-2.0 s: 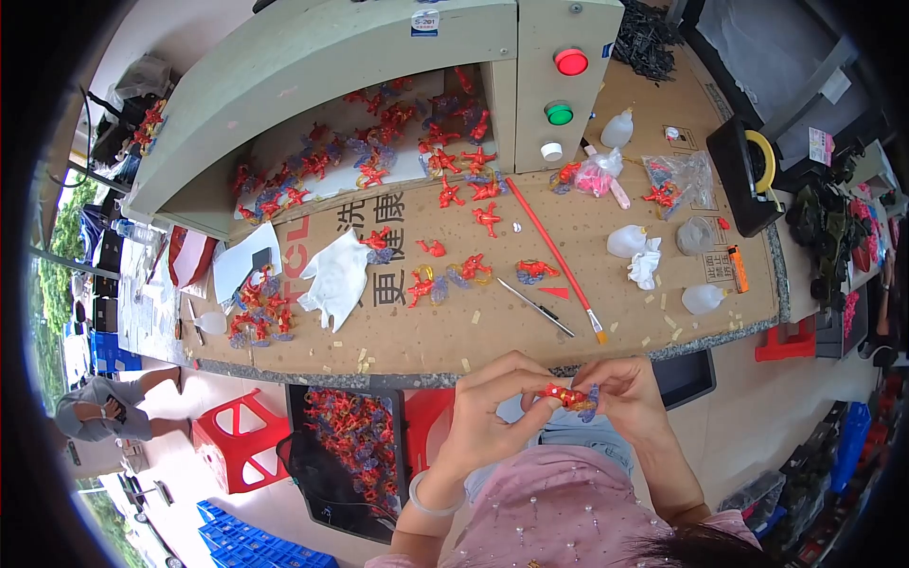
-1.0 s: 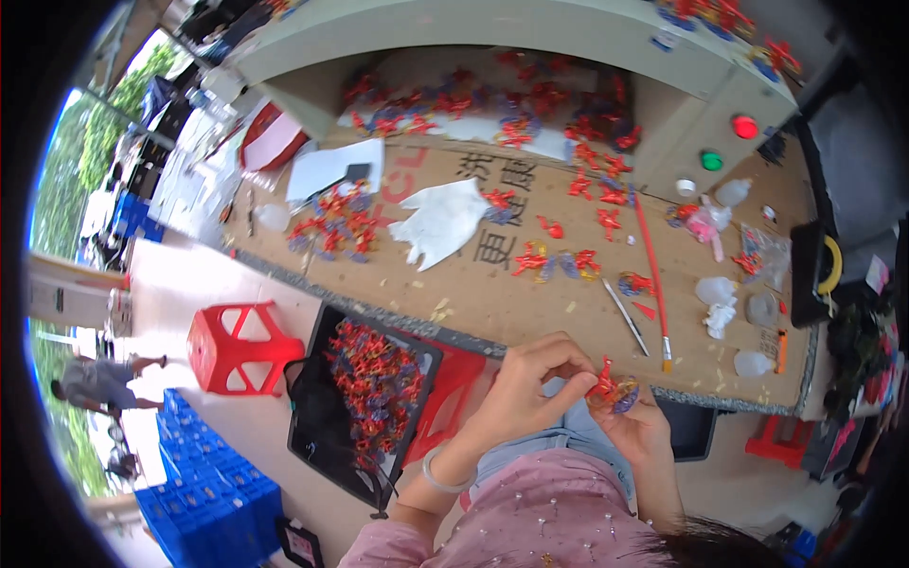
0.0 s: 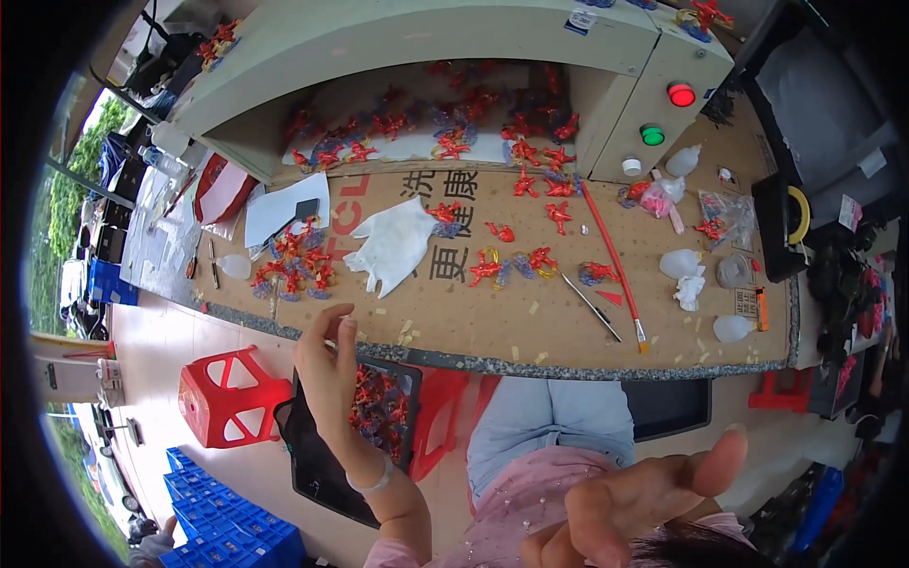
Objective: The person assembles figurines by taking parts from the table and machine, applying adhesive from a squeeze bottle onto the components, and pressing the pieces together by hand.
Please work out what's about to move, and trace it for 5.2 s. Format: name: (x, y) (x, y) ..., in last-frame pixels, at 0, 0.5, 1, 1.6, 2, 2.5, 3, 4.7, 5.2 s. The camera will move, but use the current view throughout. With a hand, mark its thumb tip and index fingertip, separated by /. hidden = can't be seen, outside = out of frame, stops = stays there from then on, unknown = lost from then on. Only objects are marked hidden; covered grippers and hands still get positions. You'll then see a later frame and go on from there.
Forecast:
red figurine with blue base: hidden hidden hidden hidden hidden (446, 137) (548, 313) (579, 347) (572, 368)
left hand: (348, 319)/(346, 313) (460, 93)/(453, 86) (483, 71)/(479, 62) (480, 75)/(476, 63) (479, 82)/(474, 72) (431, 146)/(425, 126) (537, 319)/(525, 292) (586, 368)/(581, 346) (471, 275)/(487, 268)
right hand: (754, 418)/outside (753, 364)/(707, 468) (671, 379)/(631, 371) (621, 396)/(602, 385) (623, 385)/(607, 372) (620, 424)/(607, 411) (563, 348)/(579, 306) (591, 363)/(584, 343) (613, 354)/(596, 348)

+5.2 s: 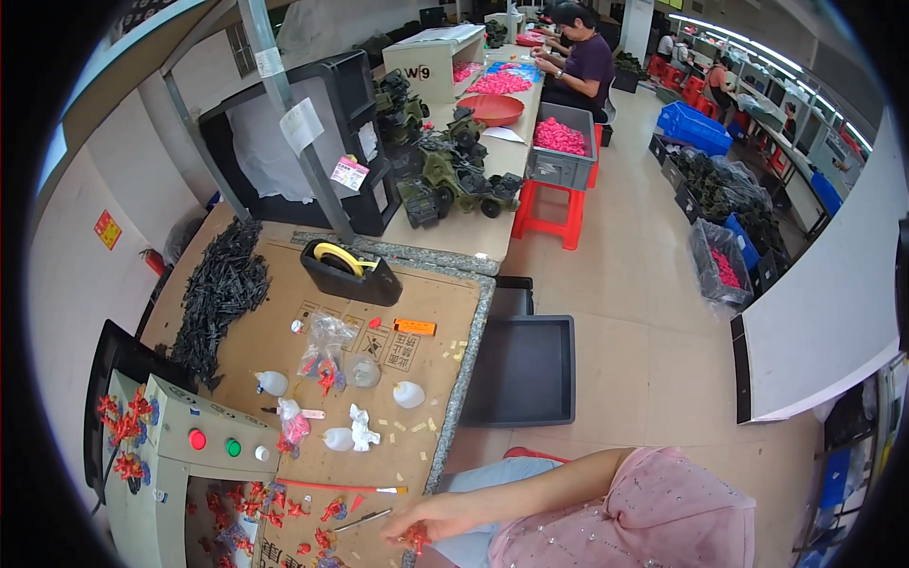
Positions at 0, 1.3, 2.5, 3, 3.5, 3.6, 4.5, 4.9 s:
red figurine with blue base: (412, 538) (371, 545) (375, 553) (370, 553) (371, 552) (371, 552) (399, 553) (402, 551)
left hand: outside/(326, 563) (374, 546)/(359, 533) (387, 560)/(363, 559) (391, 559)/(367, 558) (385, 561)/(356, 560) (386, 559)/(361, 556) (415, 553)/(367, 546) (414, 555)/(378, 546)
right hand: (388, 526)/(383, 534) (386, 552)/(353, 537) (395, 550)/(372, 543) (393, 554)/(369, 548) (395, 546)/(383, 551) (397, 547)/(384, 553) (378, 549)/(388, 549) (378, 541)/(387, 545)

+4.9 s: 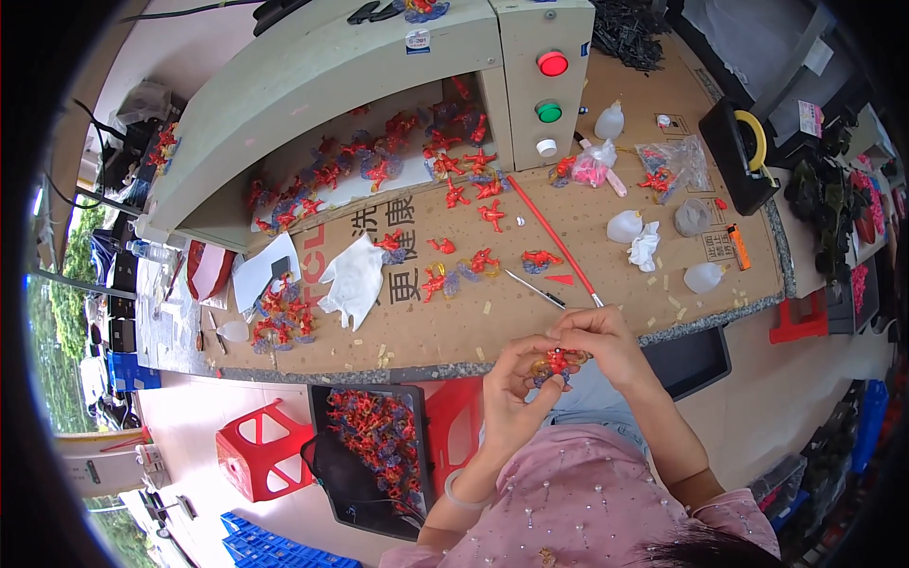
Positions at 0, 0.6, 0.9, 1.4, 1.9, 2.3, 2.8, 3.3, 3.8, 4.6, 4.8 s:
red figurine with blue base: (558, 365) (517, 347) (522, 351) (546, 345) (571, 339) (559, 339) (555, 341) (556, 342) (557, 346) (548, 339) (558, 341)
translucent squeeze bottle with yellow nozzle: (703, 277) (703, 277) (703, 277) (703, 277) (692, 309) (645, 351) (634, 348) (632, 348) (628, 365) (682, 317) (697, 287)
left hand: (557, 378)/(550, 337) (518, 362)/(505, 323) (523, 367)/(508, 324) unknown
right hand: (556, 333)/(552, 345) (598, 289)/(595, 283) (591, 290)/(589, 280) (692, 300)/(730, 286) (688, 313)/(693, 282) (644, 362)/(637, 341) (618, 364)/(625, 339) (614, 365)/(625, 340) (604, 382)/(624, 349) (679, 334)/(669, 304) (686, 296)/(692, 275)

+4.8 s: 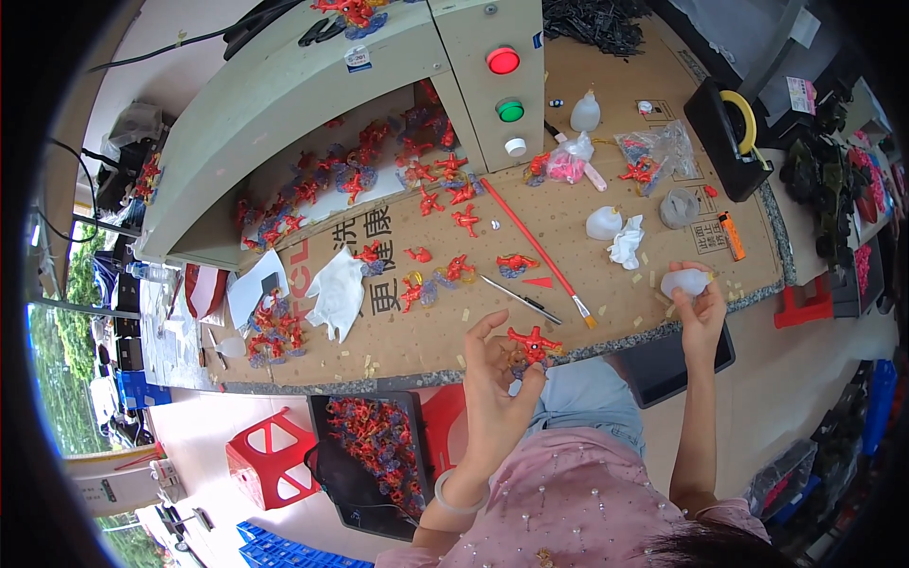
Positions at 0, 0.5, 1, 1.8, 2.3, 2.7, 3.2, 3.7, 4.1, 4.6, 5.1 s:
red figurine with blue base: (533, 348) (561, 358) (553, 361) (556, 364) (553, 366) (549, 366) (543, 363) (527, 369) (526, 374) (528, 363) (531, 349)
left hand: (534, 366)/(501, 314) (555, 374)/(535, 333) (550, 366)/(528, 336) (553, 377)/(543, 341) (547, 377)/(549, 333) (550, 376)/(561, 339) (539, 373)/(548, 337) (510, 376)/(534, 338) (509, 379)/(533, 343) (518, 373)/(532, 330) (526, 362)/(532, 330)
right hand: (675, 292)/(680, 269) (628, 339)/(627, 321) (572, 351)/(566, 350) (572, 361)/(574, 360) (569, 364)/(571, 362) (565, 356)/(566, 357) (589, 326)/(563, 344) (611, 310)/(585, 326) (606, 312)/(581, 332) (606, 308)/(590, 313) (625, 268)/(627, 258)

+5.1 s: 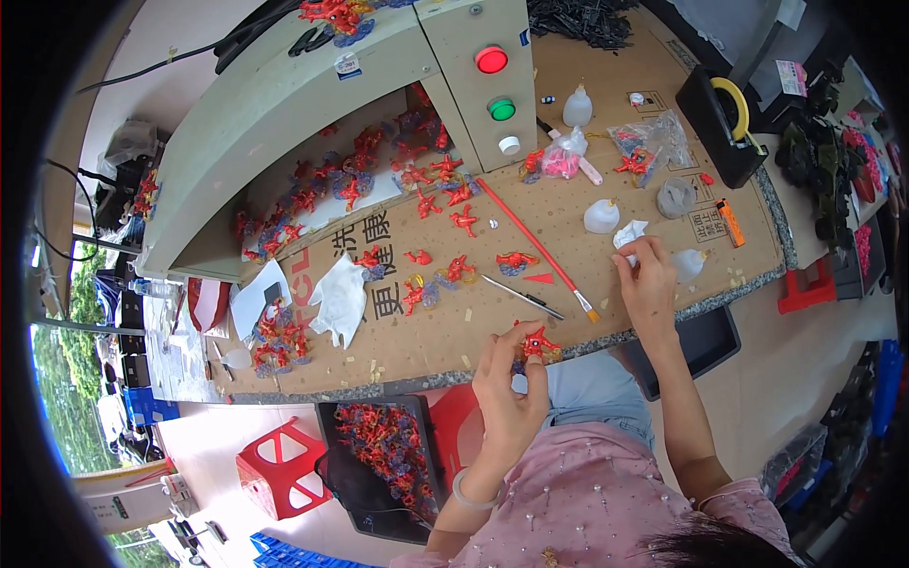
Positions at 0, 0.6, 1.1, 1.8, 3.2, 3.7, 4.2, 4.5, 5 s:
red figurine with blue base: (534, 346) (534, 347) (534, 347) (544, 356) (538, 345) (539, 342) (561, 346) (555, 347) (552, 347)
crumpled white tissue: (629, 239) (549, 328) (621, 256) stops
left hand: (529, 360)/(533, 327) (539, 357)/(534, 325) (533, 356)/(534, 326) (542, 364)/(546, 331) (550, 352)/(532, 318) (546, 353)/(531, 315) (559, 354)/(522, 311) (554, 354)/(523, 318) (548, 356)/(523, 314)
right hand: (624, 261)/(625, 251) (556, 348)/(556, 329) (627, 287)/(627, 260) (561, 343)/(553, 339) (563, 366)/(552, 338) (616, 328)/(600, 308) (574, 339)/(568, 326) stops

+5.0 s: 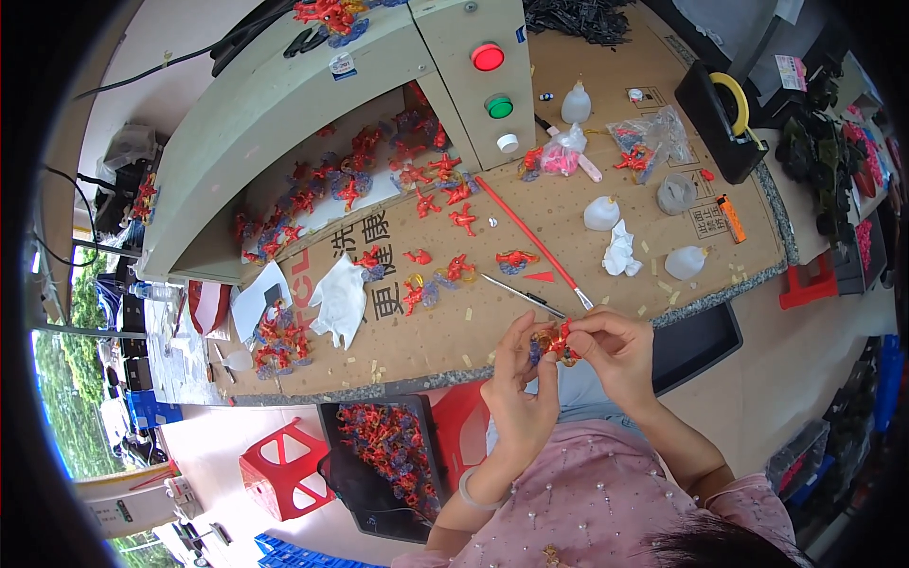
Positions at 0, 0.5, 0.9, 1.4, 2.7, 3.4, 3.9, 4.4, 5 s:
red figurine with blue base: (554, 345) (558, 349) (561, 343) (567, 362) (558, 349) (560, 370) (566, 382) (558, 365) (549, 355)
left hand: (550, 354)/(525, 312) (544, 359)/(522, 315) (552, 359)/(522, 313) (539, 366)/(560, 333) (546, 357)/(539, 344) (532, 362)/(538, 352) (543, 372)/(550, 366) (535, 361)/(541, 348) (538, 361)/(529, 331)
right hand: (569, 339)/(566, 328) (570, 328)/(564, 327) (575, 328)/(569, 323) (577, 338)/(569, 335) (581, 369)/(573, 339) (578, 382)/(573, 359) (585, 384)/(579, 373) (578, 377)/(576, 365) (575, 370)/(567, 360)

